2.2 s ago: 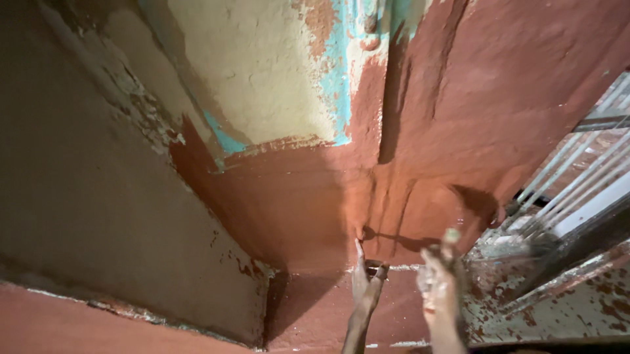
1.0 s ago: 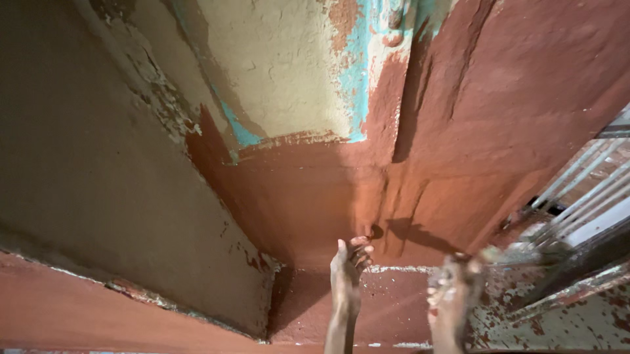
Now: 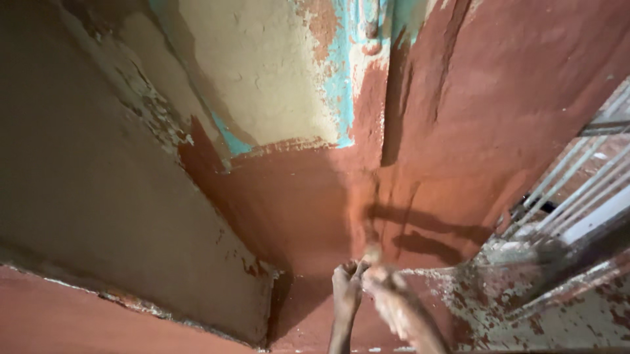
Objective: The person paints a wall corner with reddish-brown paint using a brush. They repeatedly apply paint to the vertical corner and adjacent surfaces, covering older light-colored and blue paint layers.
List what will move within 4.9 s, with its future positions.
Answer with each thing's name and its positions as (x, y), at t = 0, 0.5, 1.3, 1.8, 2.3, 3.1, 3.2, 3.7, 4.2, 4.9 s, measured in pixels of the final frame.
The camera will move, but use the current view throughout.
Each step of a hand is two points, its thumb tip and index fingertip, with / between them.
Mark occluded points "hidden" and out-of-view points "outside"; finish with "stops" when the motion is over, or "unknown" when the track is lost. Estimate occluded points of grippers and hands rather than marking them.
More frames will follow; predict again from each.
wide paintbrush with wooden handle: (372, 248) (451, 236) (342, 248) (385, 244) (448, 240) (333, 267) (365, 242) (426, 235) (391, 235) (412, 219)
right hand: (373, 279)/(368, 274) (425, 258)/(431, 251) (340, 285)/(345, 267) (388, 283)/(393, 260) (430, 275)/(430, 266) (350, 303)/(349, 284) (370, 281)/(368, 273) (394, 253)/(395, 252) (391, 272)/(391, 268) (399, 270)/(393, 254)

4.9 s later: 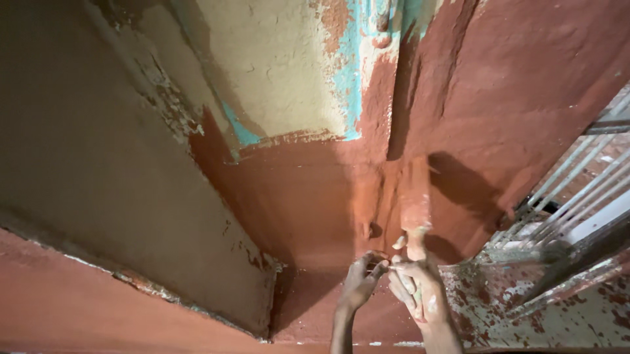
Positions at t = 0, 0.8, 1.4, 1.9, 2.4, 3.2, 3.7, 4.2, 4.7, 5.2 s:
wide paintbrush with wooden handle: (416, 214) (440, 259) (426, 228) (359, 232) (467, 234) (419, 231) (395, 234) (401, 246) (393, 238) (401, 237)
left hand: (386, 263)/(386, 258) (383, 261)/(383, 258) (380, 255)/(379, 251) (370, 258)/(375, 253) (381, 255)/(381, 252) (379, 256)/(381, 252) (367, 256)/(369, 254) (365, 255)/(367, 250) (360, 249)/(359, 245) (361, 250)/(362, 248)
right hand: (402, 264)/(396, 249) (414, 254)/(415, 263) (412, 250)/(411, 249) (363, 257)/(357, 259) (446, 247)/(441, 250) (410, 251)/(406, 256) (391, 265)/(400, 261) (393, 272)/(405, 265) (389, 269)/(400, 260) (394, 263)/(408, 255)

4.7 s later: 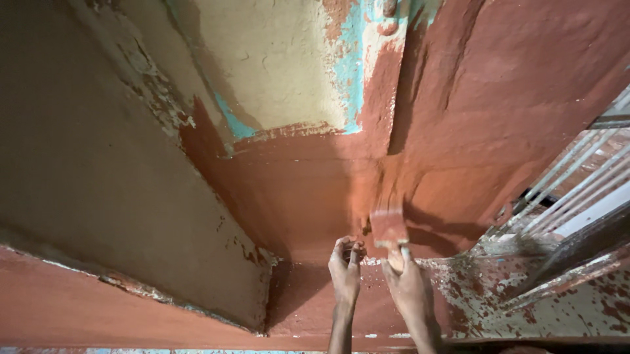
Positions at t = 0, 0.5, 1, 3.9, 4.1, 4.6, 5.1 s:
wide paintbrush with wooden handle: (390, 232) (398, 231) (389, 246) (415, 221) (393, 235) (392, 233) (389, 242)
left hand: (356, 243)/(356, 239) (357, 244)/(358, 242) (358, 245)/(356, 239) outside (357, 219)/(358, 216) (356, 245)/(354, 243) (359, 242)/(359, 240)
right hand: (385, 262)/(396, 254) (391, 257)/(405, 248) (385, 273)/(393, 267) (403, 259)/(414, 255) (385, 276)/(394, 272) (389, 261)/(404, 249) (385, 266)/(390, 268)

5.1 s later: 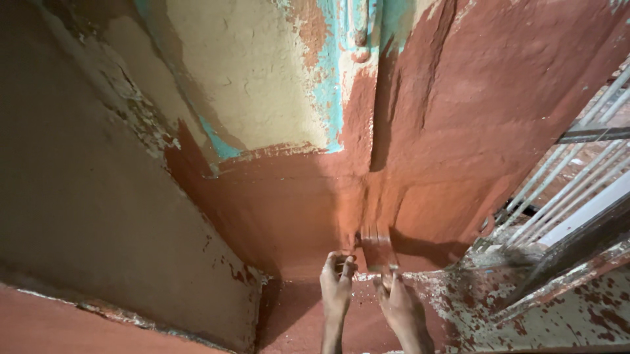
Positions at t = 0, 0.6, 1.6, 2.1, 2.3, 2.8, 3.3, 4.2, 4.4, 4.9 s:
wide paintbrush with wooden handle: (380, 258) (401, 233) (410, 230) (385, 292) (388, 251) (382, 254) (401, 231) (404, 228) (380, 260) (404, 229)
right hand: (376, 282)/(382, 283) (390, 264)/(410, 258) (400, 267)/(416, 259) (387, 305)/(389, 296) (386, 278)/(396, 275) (380, 286)/(391, 279) (390, 267)/(413, 259) (390, 256)/(403, 257) (378, 285)/(383, 278) (392, 262)/(405, 265)

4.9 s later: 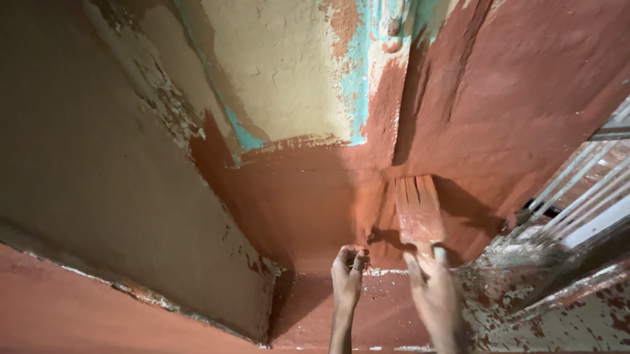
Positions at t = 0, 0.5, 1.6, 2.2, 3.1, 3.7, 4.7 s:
wide paintbrush with wooden handle: (421, 224) (400, 280) (416, 227) (400, 246) (402, 244) (385, 261) (392, 268)
right hand: (409, 258)/(421, 260) (393, 290)/(401, 288) (408, 259)/(424, 248) (395, 269)/(409, 264) (397, 267)/(412, 262) (382, 275)/(382, 283) (392, 271)/(376, 282)

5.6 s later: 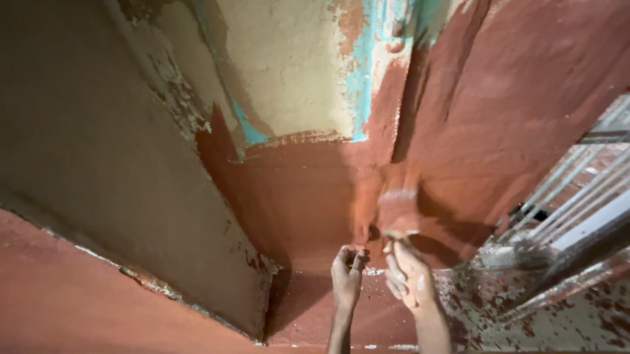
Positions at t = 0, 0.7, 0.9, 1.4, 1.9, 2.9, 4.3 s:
wide paintbrush with wooden handle: (399, 220) (400, 275) (390, 268) (388, 232) (395, 258) (393, 270) (383, 260)
right hand: (401, 245)/(387, 250) (410, 278)/(385, 276) (396, 263)/(379, 268) (389, 254)/(378, 259) (395, 260)/(386, 263) (394, 262)/(397, 269) (374, 267)/(375, 274)

